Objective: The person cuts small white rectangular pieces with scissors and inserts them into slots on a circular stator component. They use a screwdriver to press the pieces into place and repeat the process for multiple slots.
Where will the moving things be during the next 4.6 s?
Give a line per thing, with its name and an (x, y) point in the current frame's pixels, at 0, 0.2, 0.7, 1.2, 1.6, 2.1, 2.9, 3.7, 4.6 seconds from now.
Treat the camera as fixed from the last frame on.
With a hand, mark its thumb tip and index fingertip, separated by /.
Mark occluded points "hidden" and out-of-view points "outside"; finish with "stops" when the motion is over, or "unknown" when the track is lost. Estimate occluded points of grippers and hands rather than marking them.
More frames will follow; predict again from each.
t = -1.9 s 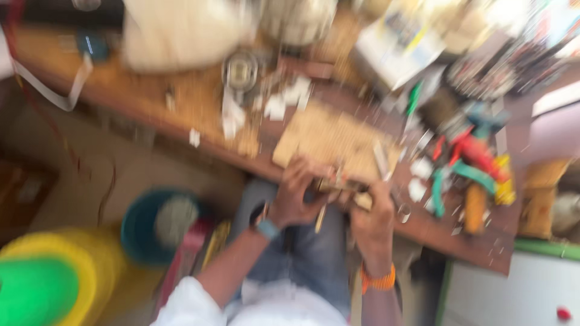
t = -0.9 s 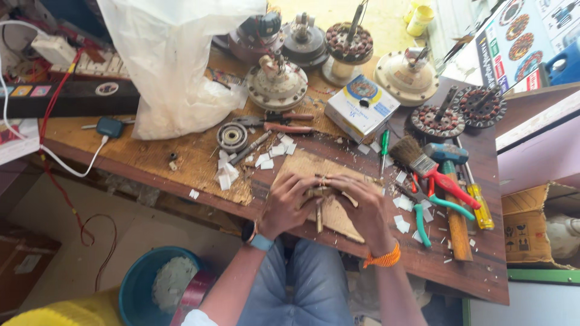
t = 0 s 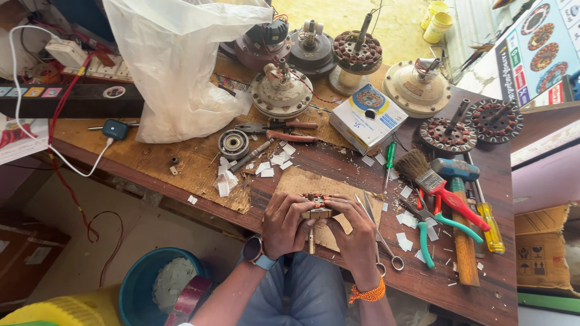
circular stator with copper coils and shaft: (314, 209) (315, 210) (314, 211) (317, 210) (311, 209) (307, 214) (309, 218) (323, 226) (323, 230)
left hand: (313, 217)/(311, 202) (312, 218)/(309, 202) (312, 219)/(308, 203) (309, 226)/(315, 203) (307, 224)/(310, 201) (306, 225)/(307, 197) (307, 223)/(304, 206) (320, 239)/(321, 212) (319, 247)/(318, 229)
right hand: (323, 220)/(327, 200) (321, 220)/(326, 200) (319, 221)/(320, 201) (320, 221)/(319, 199) (314, 217)/(314, 194) (316, 227)/(314, 196) (315, 229)/(313, 204) (329, 238)/(332, 212) (333, 243)/(338, 226)

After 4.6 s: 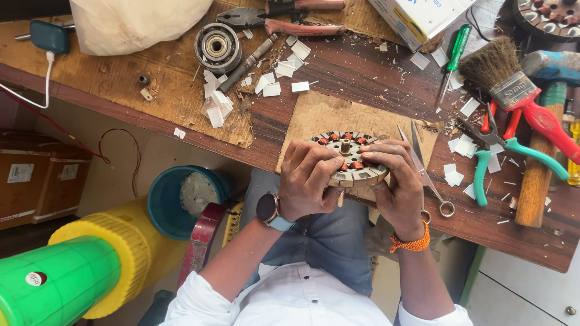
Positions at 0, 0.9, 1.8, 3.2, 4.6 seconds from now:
circular stator with copper coils and shaft: (347, 158) (363, 133) (367, 134) (356, 123) (355, 127)
left hand: (341, 178)/(341, 159) (356, 130)/(373, 107) (362, 127)/(382, 112) (229, 107)/(216, 89) (284, 195)/(287, 187)
right hand: (360, 174)/(367, 154) (379, 149)/(389, 134) (397, 151)/(379, 134) (395, 135)/(384, 123) (438, 192)/(454, 180)

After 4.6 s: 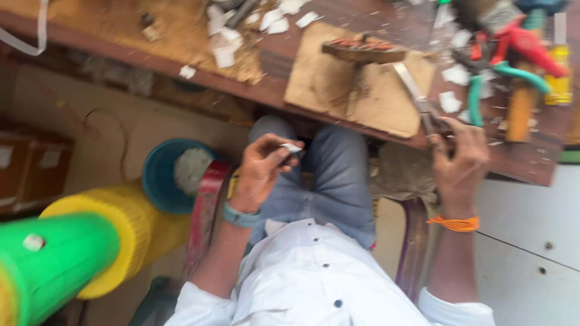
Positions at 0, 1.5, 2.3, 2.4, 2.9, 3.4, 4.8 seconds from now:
steel scissors: (424, 107) (366, 186) (410, 148) (399, 147) (373, 167) (393, 168) (341, 183)
small white insulation piece: (291, 148) (355, 155) (352, 174) (347, 178) (350, 187) (347, 186) (331, 153)
left hand: (287, 146)/(289, 140) (353, 147)/(351, 148) (351, 180)/(361, 142) (345, 183)/(355, 135) (345, 193)/(364, 158) (344, 188)/(343, 183) (330, 146)/(331, 146)
right hand: (432, 135)/(446, 121) (370, 238)/(357, 220) (373, 183)/(369, 156) (355, 179)/(357, 157) (351, 191)/(354, 178) (352, 190)/(356, 179) (341, 234)/(327, 209)

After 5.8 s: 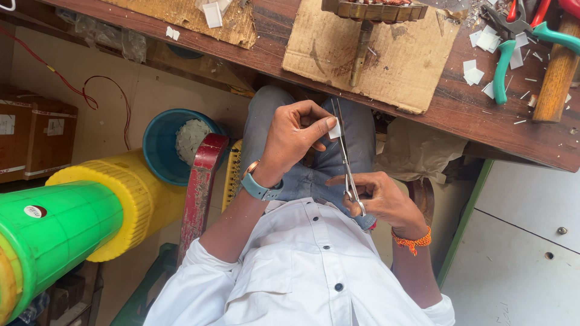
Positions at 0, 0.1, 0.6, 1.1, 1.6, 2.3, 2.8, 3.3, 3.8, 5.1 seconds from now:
steel scissors: (345, 158) (345, 158) (350, 165) (380, 150) (350, 161) (353, 164) (357, 163) (469, 94) (447, 70) (447, 70)
small white insulation piece: (333, 129) (334, 129) (337, 133) (348, 116) (348, 129) (348, 132) (347, 130) (329, 128) (345, 136) (353, 141)
left hand: (332, 120)/(334, 121) (332, 119)/(334, 120) (338, 124)/(338, 127) (340, 115)/(337, 110) (341, 125)/(346, 118) (344, 128)/(347, 125) (344, 126)/(347, 123) (326, 125)/(325, 121) (339, 141)/(336, 141) (345, 147)/(350, 138)
right hand: (343, 214)/(332, 187) (346, 213)/(334, 190) (349, 216)/(344, 198) (350, 199)/(347, 170) (339, 216)/(333, 185) (341, 219)/(336, 192) (349, 211)/(345, 196) (458, 119)/(481, 90) (349, 143)/(351, 125) (356, 138)/(364, 128)

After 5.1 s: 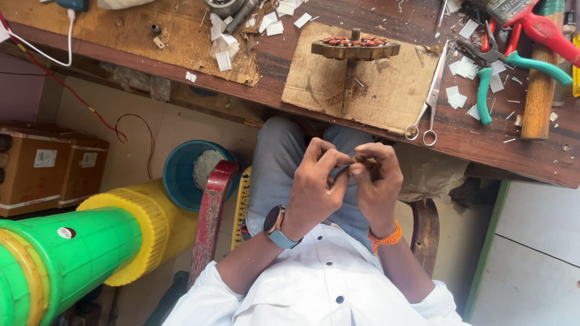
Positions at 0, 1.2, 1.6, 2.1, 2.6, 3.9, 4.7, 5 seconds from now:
circular stator with copper coils and shaft: (354, 48) (354, 48) (354, 48) (354, 48) (355, 50) (357, 59) (360, 64) (362, 64)
small white insulation piece: (352, 163) (349, 170) (347, 180) (350, 184) (393, 150) (371, 83) (378, 77) (378, 71)
left hand: (344, 169)/(348, 160) (345, 172)/(345, 165) (342, 189)/(344, 176) (349, 187)/(343, 180) (349, 62)/(369, 32) (353, 73)/(360, 42) (363, 78)/(373, 55) (370, 78)/(376, 50)
right hand: (355, 161)/(362, 151) (349, 168)/(356, 163) (352, 178)/(355, 174) (356, 183)/(355, 181) (397, 155)/(395, 149) (373, 79)/(380, 79) (390, 77)/(385, 67) (389, 72)/(390, 61)

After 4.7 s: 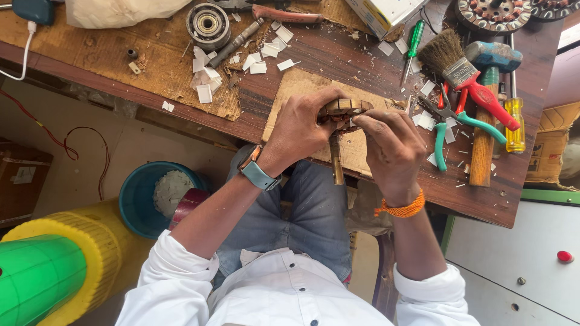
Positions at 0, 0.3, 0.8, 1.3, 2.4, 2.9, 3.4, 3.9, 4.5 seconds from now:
circular stator with copper coils and shaft: (337, 110) (340, 110) (341, 117) (348, 117) (335, 131) (339, 144) (337, 154) (326, 149) (321, 144)
small white insulation piece: (353, 121) (353, 117) (354, 124) (358, 126) (341, 139) hidden hidden hidden hidden
left hand: (338, 120)/(348, 101) (345, 121)/(351, 97) (345, 128)/(353, 103) (348, 129)/(353, 119) (335, 154)/(337, 112) (342, 154)/(332, 132) (343, 164)/(334, 144) (330, 169)/(324, 149) (314, 164)/(321, 146)
right hand: (363, 122)/(359, 114) (363, 119)/(363, 109) (365, 129)/(366, 122) (368, 137)/(365, 127) (340, 141)/(353, 109) (344, 149)/(360, 117) (343, 159)/(355, 143) (340, 166)/(348, 136) (347, 172)/(355, 131)

